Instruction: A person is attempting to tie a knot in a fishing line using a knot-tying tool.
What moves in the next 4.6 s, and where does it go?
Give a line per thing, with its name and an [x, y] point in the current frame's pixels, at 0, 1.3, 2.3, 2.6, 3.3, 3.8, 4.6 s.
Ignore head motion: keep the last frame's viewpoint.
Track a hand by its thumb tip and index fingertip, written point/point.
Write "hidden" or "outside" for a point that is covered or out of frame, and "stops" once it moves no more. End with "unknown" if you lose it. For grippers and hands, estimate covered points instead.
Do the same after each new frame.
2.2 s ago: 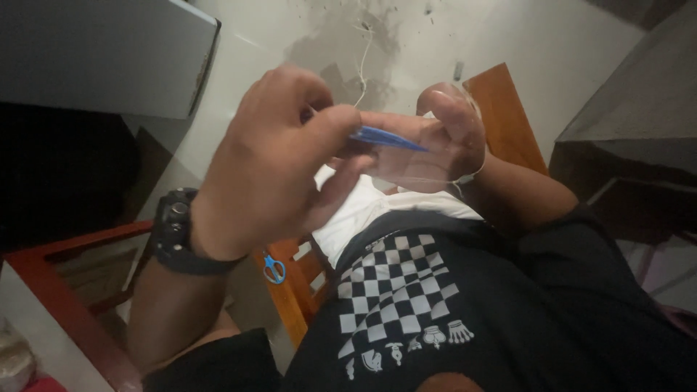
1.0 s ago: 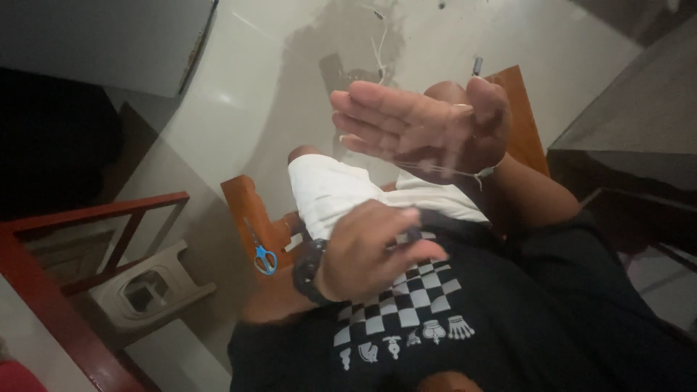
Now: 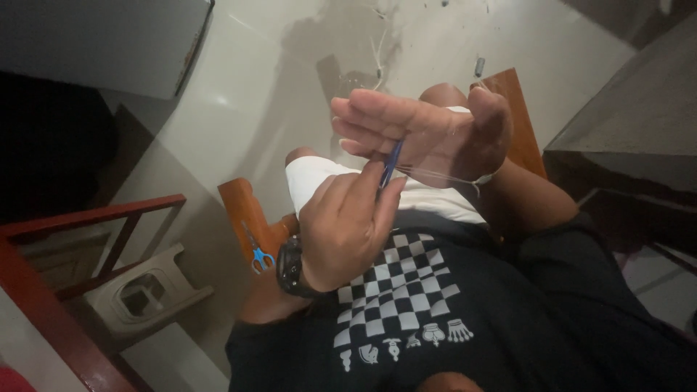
blue plastic netting needle: [387, 174] [182, 273] [345, 271] [380, 275] [353, 222] [327, 169] [399, 179]
left hand: [400, 176]/[381, 164] [219, 278]/[225, 262] [356, 271]/[371, 264] [381, 273]/[395, 272] [330, 225]/[328, 197] [327, 164]/[337, 154] [422, 186]/[427, 158]
right hand: [482, 93]/[357, 103] [469, 97]/[351, 104] [476, 93]/[355, 103] [484, 93]/[356, 107] [496, 84]/[359, 107] [492, 90]/[358, 107] [477, 94]/[351, 112]

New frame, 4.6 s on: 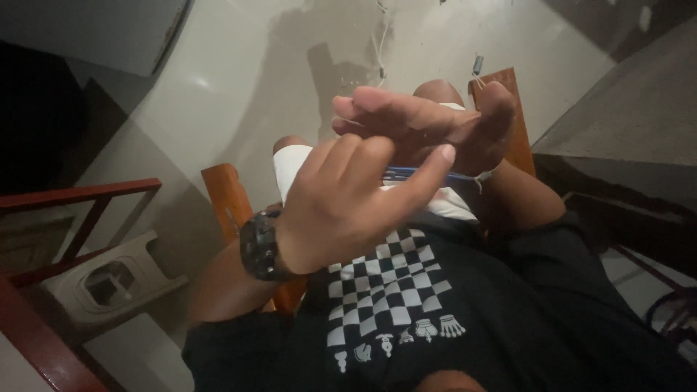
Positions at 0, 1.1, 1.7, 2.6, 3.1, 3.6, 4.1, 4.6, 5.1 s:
blue plastic netting needle: [407, 174] [361, 258] [417, 303] [425, 300] [429, 295] [402, 279] [424, 224] [454, 214] [416, 109]
fishing line with sinkers: [482, 176] [454, 164] [473, 145] [468, 145] [465, 144] [471, 145] [472, 136] [462, 133] [471, 119]
left hand: [430, 183]/[439, 155] [362, 250]/[374, 233] [423, 288]/[423, 281] [431, 290]/[423, 283] [430, 282]/[426, 278] [414, 267]/[413, 262] [414, 174]/[412, 167] [444, 189]/[441, 174] [419, 114]/[400, 124]
right hand: [496, 92]/[361, 102] [404, 128]/[391, 115] [432, 139]/[413, 146] [428, 157]/[419, 162] [423, 156]/[415, 161] [425, 161]/[417, 167] [422, 145]/[421, 147] [435, 143]/[424, 148] [425, 140]/[423, 139]

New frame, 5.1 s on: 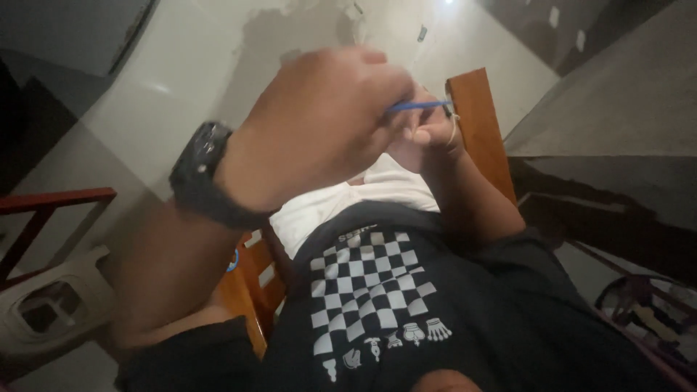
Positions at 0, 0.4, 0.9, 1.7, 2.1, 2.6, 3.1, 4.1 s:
blue plastic netting needle: [403, 107] [420, 84] [412, 53] [360, 134] [370, 139] [382, 136] [426, 214] [399, 211]
fishing line with sinkers: [453, 118] [450, 115] [450, 114] [446, 119] [444, 123] [439, 126] [431, 120] [438, 124]
left hand: [406, 111]/[387, 121] [402, 95]/[385, 109] [404, 85]/[395, 84] [334, 144]/[345, 126] [346, 145]/[356, 134] [408, 147]/[408, 121] [484, 270]/[495, 269] [396, 202]/[377, 194]
right hand: [410, 138]/[408, 138] [407, 137]/[398, 138] [404, 136]/[401, 139] [406, 142]/[405, 143] [403, 147]/[404, 147] [398, 152]/[396, 146] [383, 143]/[382, 145] [391, 147]/[392, 148]

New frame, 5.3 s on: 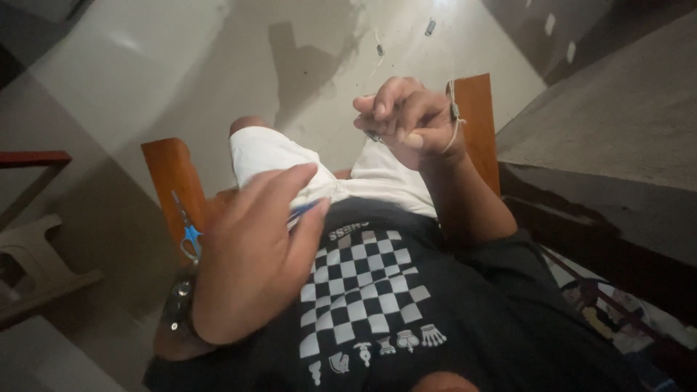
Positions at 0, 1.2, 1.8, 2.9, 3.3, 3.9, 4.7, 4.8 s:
blue plastic netting needle: [302, 210] [408, 230] [376, 196] [427, 78] [432, 72] [168, 178] [368, 124] [370, 125]
fishing line with sinkers: [456, 121] [459, 121] [460, 126] [465, 118] [466, 117] [472, 118] [471, 124] [472, 125]
left hand: [323, 216]/[319, 181] [395, 228]/[397, 222] [380, 199]/[381, 200] [410, 95]/[392, 113] [438, 87]/[404, 105] [185, 198]/[207, 136] [354, 125]/[355, 124] [359, 126]/[359, 125]
right hand: [404, 138]/[400, 142] [407, 141]/[401, 143] [408, 144]/[402, 144] [403, 134]/[396, 119] [407, 132]/[400, 114] [413, 130]/[410, 130] [414, 135]/[410, 138] [413, 135]/[410, 138]

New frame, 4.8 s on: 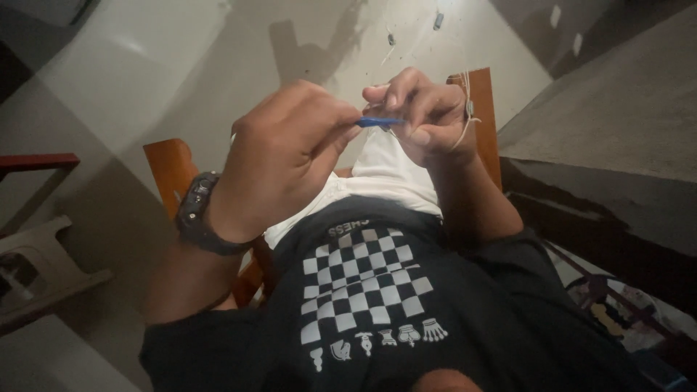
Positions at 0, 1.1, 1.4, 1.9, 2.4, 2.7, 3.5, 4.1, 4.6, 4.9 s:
blue plastic netting needle: [366, 122] [450, 201] [453, 240] [419, 218] [391, 163] [321, 177] [345, 230] [402, 225] [389, 230] [384, 233]
left hand: [354, 123]/[354, 122] [486, 251]/[496, 261] [437, 249]/[445, 238] [412, 194]/[392, 175] [380, 154]/[373, 129] [318, 189]/[308, 175] [338, 238]/[350, 227] [388, 226]/[383, 228] [387, 229]/[381, 228] [384, 231]/[379, 234]
right hand: [411, 132]/[408, 134] [400, 139]/[399, 135] [406, 133]/[409, 136] [413, 136]/[414, 135] [416, 139]/[415, 137] [414, 135]/[412, 137] [415, 135]/[410, 136] [412, 151]/[406, 148] [425, 150]/[409, 144] [431, 150]/[409, 141]

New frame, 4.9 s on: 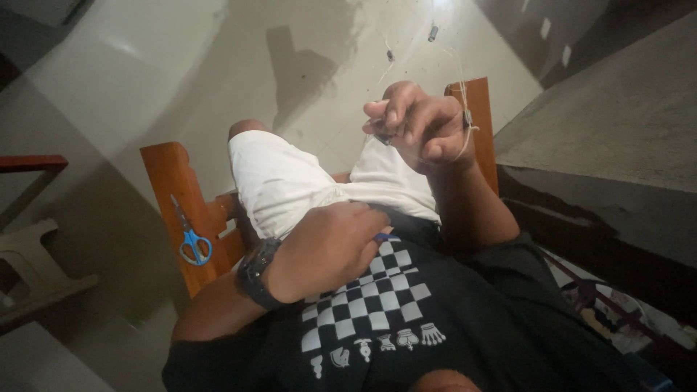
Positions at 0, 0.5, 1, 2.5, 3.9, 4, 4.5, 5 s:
blue plastic netting needle: [381, 237] [360, 211] [310, 139] [378, 153] [413, 224] [411, 219] [407, 213] [398, 208]
left hand: [381, 236]/[377, 238] [364, 218]/[381, 205] [310, 149]/[317, 132] [375, 157]/[374, 150] [408, 213]/[396, 174] [408, 207]/[395, 166] [400, 193]/[400, 148] [392, 183]/[399, 145]
right hand: [428, 157]/[407, 147] [420, 151]/[414, 150] [414, 158]/[415, 157] [416, 165]/[413, 162] [420, 154]/[417, 151] stops

